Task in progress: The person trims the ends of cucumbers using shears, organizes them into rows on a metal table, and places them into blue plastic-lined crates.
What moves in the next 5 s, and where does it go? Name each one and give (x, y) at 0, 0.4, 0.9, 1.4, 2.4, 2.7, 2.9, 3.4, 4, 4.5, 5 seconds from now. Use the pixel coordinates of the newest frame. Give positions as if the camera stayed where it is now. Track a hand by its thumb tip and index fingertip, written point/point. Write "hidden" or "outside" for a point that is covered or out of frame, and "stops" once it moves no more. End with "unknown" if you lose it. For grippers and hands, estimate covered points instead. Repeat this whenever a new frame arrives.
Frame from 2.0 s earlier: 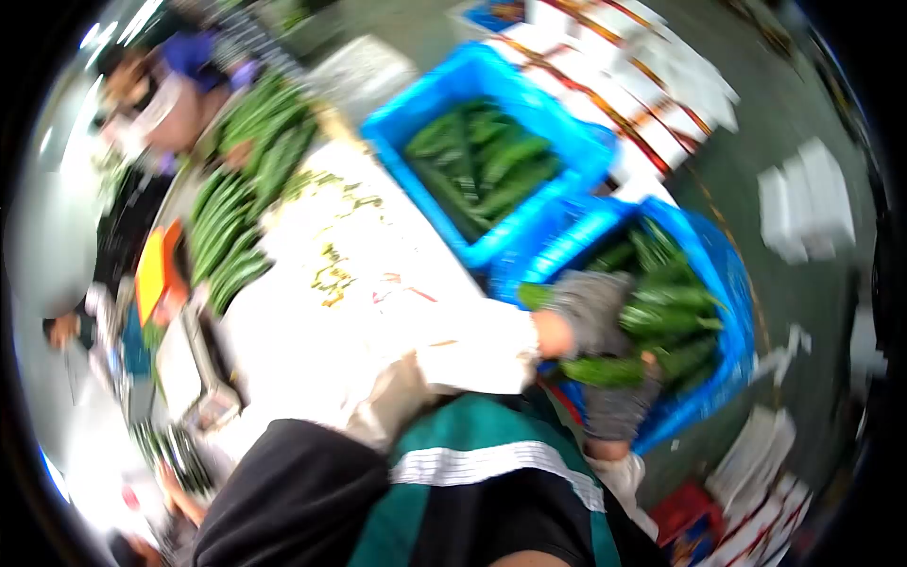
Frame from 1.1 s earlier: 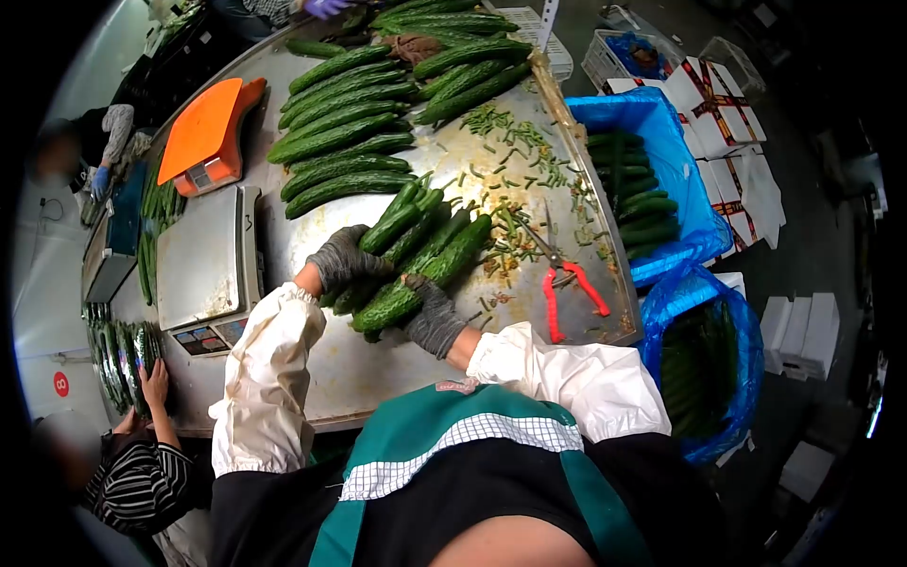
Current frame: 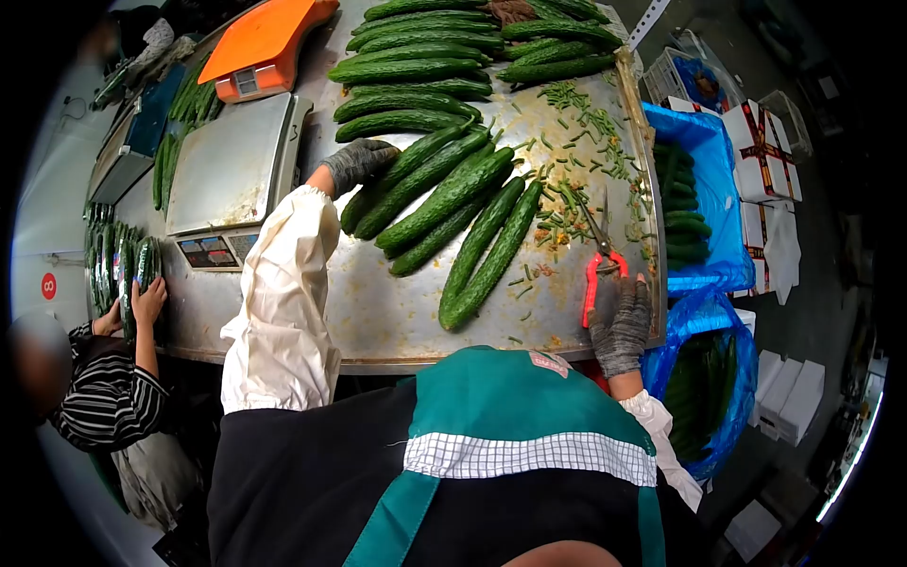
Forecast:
red-handled shears: (604, 252) (606, 252) (622, 244) (561, 217) (583, 225) (590, 228) (593, 227) (600, 234) (595, 245) (608, 251) (605, 255)
pair of dark green cucumbers: (407, 174) (415, 172) (416, 171) (428, 161) (466, 139) (488, 142) (494, 144) (419, 109) (414, 64) (410, 91) (409, 98)
left hand: (397, 150)/(397, 156) (426, 171)/(413, 143) (435, 154)/(422, 141) (442, 170)/(441, 147) (474, 153)/(480, 119) (494, 158)/(505, 123) (503, 162)/(512, 126) (438, 123)/(433, 94) (427, 74)/(430, 55) (432, 107)/(425, 69) (435, 110)/(416, 70)
right hand: (596, 306)/(622, 279) (585, 311)/(621, 272) (614, 289)/(626, 260) (574, 270)/(576, 233) (591, 277)/(596, 242) (598, 281)/(605, 243) (602, 276)/(608, 240) (597, 282)/(605, 251) (591, 294)/(598, 266) (601, 297)/(606, 265) (597, 302)/(602, 270)

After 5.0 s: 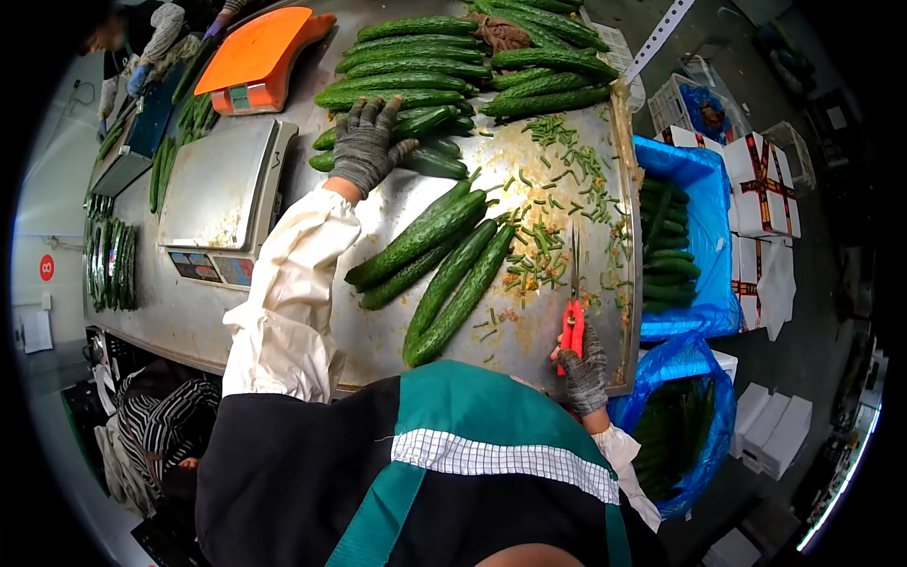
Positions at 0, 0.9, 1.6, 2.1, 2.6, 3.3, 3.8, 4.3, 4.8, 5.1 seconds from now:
red-handled shears: (575, 302) (535, 305) (537, 289) (548, 291) (549, 288) (566, 292) (575, 297) (570, 304) (554, 314) (559, 324)
pair of thick green cucumbers: (418, 234) (433, 232) (438, 239) (430, 235) (438, 245) (394, 74) (394, 86) stops
bunch of three cucumbers: (449, 283) (449, 283) (449, 283) (449, 283) (449, 283) (449, 283) (449, 283) (461, 268) (470, 265) (467, 261)
left hand: (412, 146)/(395, 104) (442, 257)/(420, 219) (444, 264)/(429, 215) (444, 255)/(436, 205) (446, 271)/(452, 218) (396, 91)/(403, 48) (397, 159)/(378, 133) (474, 312)/(447, 231) (469, 310)/(465, 228) (455, 308)/(468, 231)
right hand: (560, 350)/(570, 318) (536, 351)/(548, 311) (539, 337)/(546, 303) (549, 339)/(558, 303) (549, 336)/(555, 302) (556, 337)/(568, 307) (560, 342)/(571, 311) (558, 351)/(568, 321) (554, 360)/(565, 325) (563, 368)/(570, 336)

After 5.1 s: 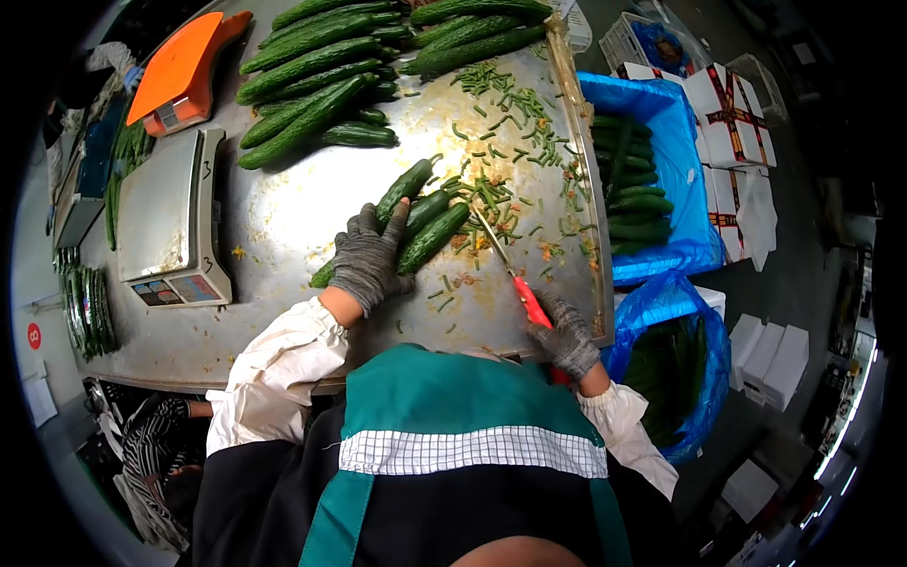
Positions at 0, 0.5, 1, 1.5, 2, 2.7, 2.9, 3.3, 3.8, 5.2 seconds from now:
red-handled shears: (519, 282) (513, 270) (514, 269) (513, 257) (513, 262) (500, 238) (494, 227) (489, 224) (541, 237) (533, 252)
bunch of three cucumbers: (405, 231) (405, 227) (403, 227) (395, 224) (434, 220) (403, 222) (401, 220) (402, 218) (381, 226) (259, 142)
left hand: (404, 282)/(403, 199) (402, 283)/(404, 201) (390, 281)/(403, 202) (387, 281)/(403, 203) (390, 270)/(404, 200) (390, 282)/(403, 205) (390, 282)/(404, 205) (389, 279)/(404, 204) (390, 279)/(409, 203) (338, 162)/(317, 118)
right hand: (530, 328)/(534, 293) (527, 315)/(530, 281) (534, 313)/(532, 281) (536, 300)/(531, 279) (528, 294)/(530, 280) (517, 280)/(515, 263) (510, 267)/(506, 253) (502, 263)/(502, 246) (546, 284)/(541, 268) (538, 299)/(535, 273)

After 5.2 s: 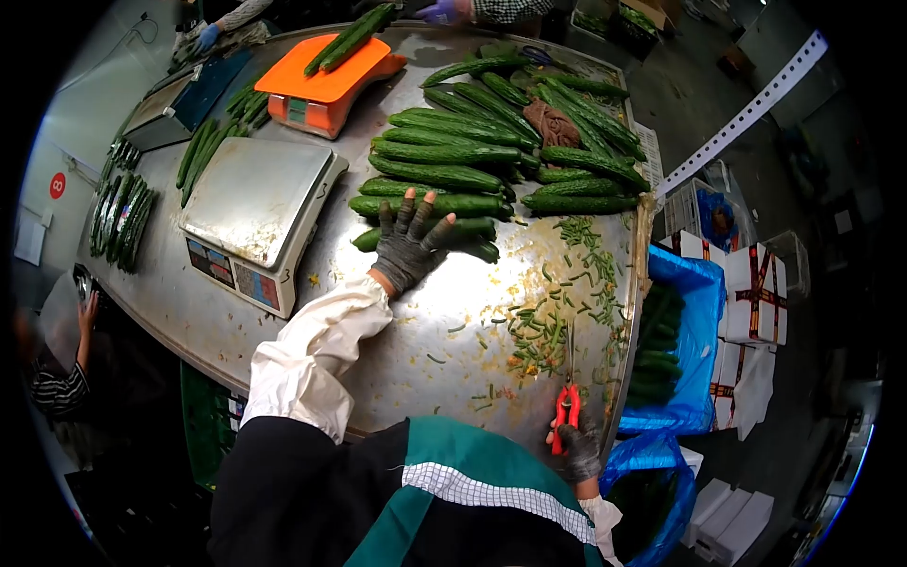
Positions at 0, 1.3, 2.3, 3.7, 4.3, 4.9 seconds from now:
red-handled shears: (570, 388) (567, 389) outside outside outside outside
bunch of three cucumbers: (424, 223) (438, 201) hidden hidden hidden hidden
pair of long cucumbers with yellow blossom: hidden hidden (603, 536) (567, 513) (565, 508) (644, 503)
left hand: (446, 254)/(453, 213) (455, 230)/(466, 183) (632, 473)/(645, 469) (559, 523)/(569, 502) (561, 509)/(567, 495) (633, 507)/(631, 501)
right hand: (561, 426)/(564, 404) (555, 430)/(560, 408) (588, 563)/(596, 559) outside outside outside

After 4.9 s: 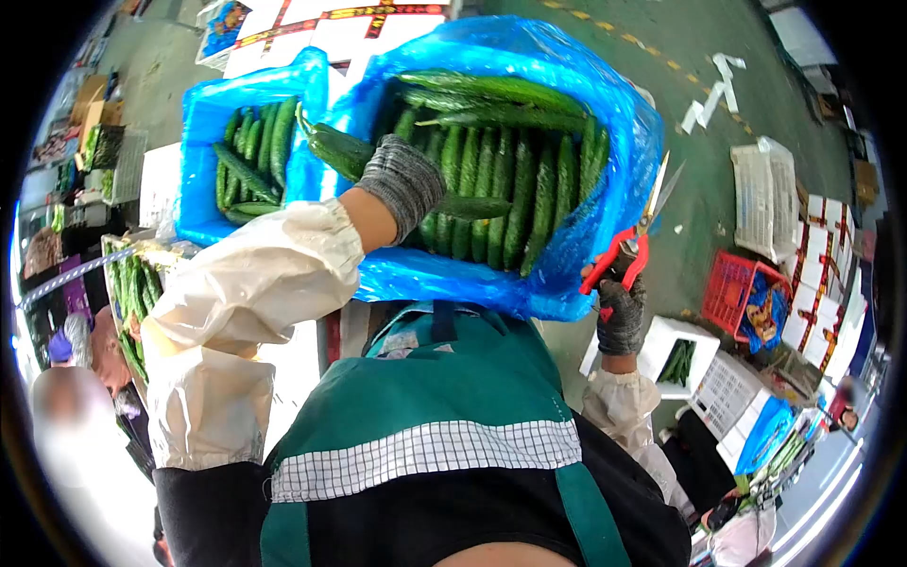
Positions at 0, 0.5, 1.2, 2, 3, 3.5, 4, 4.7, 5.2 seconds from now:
red-handled shears: (636, 234) (497, 218) (258, 402) (235, 382) (229, 385) (223, 402) (229, 392) (231, 349) (235, 356)
pair of long cucumbers with yellow blossom: (401, 180) (148, 274) (164, 400) (169, 389) (179, 403) (178, 405) (177, 409) (198, 405) (193, 424)
left hand: (416, 196)/(414, 193) (131, 259)/(160, 220) (151, 400)/(154, 373) (157, 390)/(161, 368) (165, 410)/(167, 392) (163, 414)/(166, 394) (166, 415)/(168, 399) (186, 423)/(185, 402) (180, 435)/(195, 420)
right hand: (604, 284)/(609, 252) (496, 300)/(496, 239) (306, 435)/(293, 399) (278, 411)/(270, 384) (266, 404)/(268, 393) (259, 421)/(264, 406) (267, 409)/(261, 396) (263, 376)/(260, 354) (261, 381)/(264, 358)

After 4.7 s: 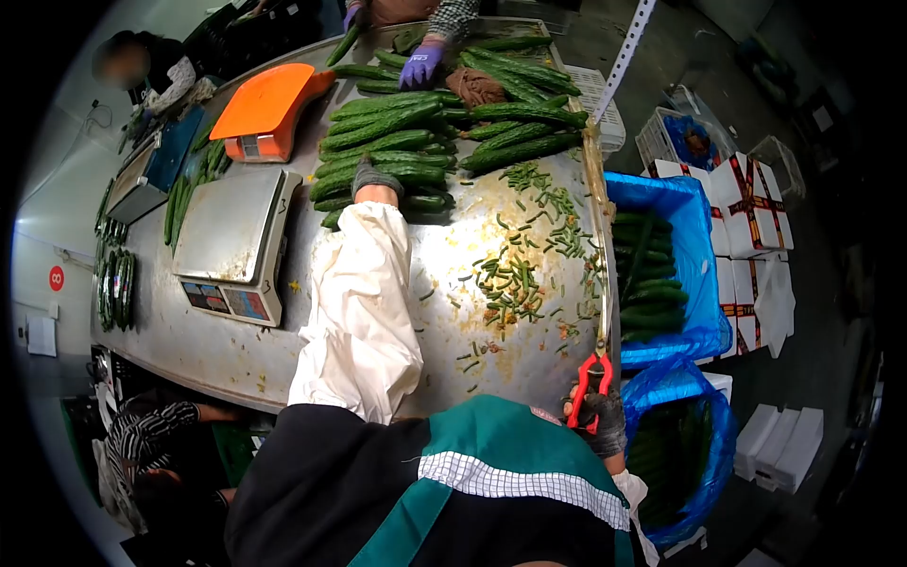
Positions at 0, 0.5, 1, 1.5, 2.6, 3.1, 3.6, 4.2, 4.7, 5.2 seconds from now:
red-handled shears: (599, 354) (601, 365) (604, 381) (567, 335) (577, 344) stops
left hand: (356, 152)/(380, 150) (359, 156)/(374, 178) (361, 191)/(364, 202) (487, 254)/(489, 257) (615, 457)/(618, 447) (636, 423)/(643, 407) (637, 400)/(666, 385) (685, 429)/(692, 421) (628, 429)/(634, 400) (634, 416)/(636, 402)
right hand: (589, 399)/(584, 375) (592, 403)/(585, 382) (587, 419)/(584, 408) (564, 371)/(581, 350) (610, 529)/(626, 520) (602, 549)/(607, 548) (589, 534)/(599, 530) (621, 555)/(622, 552) (637, 506)/(642, 503) (667, 462)/(681, 455)

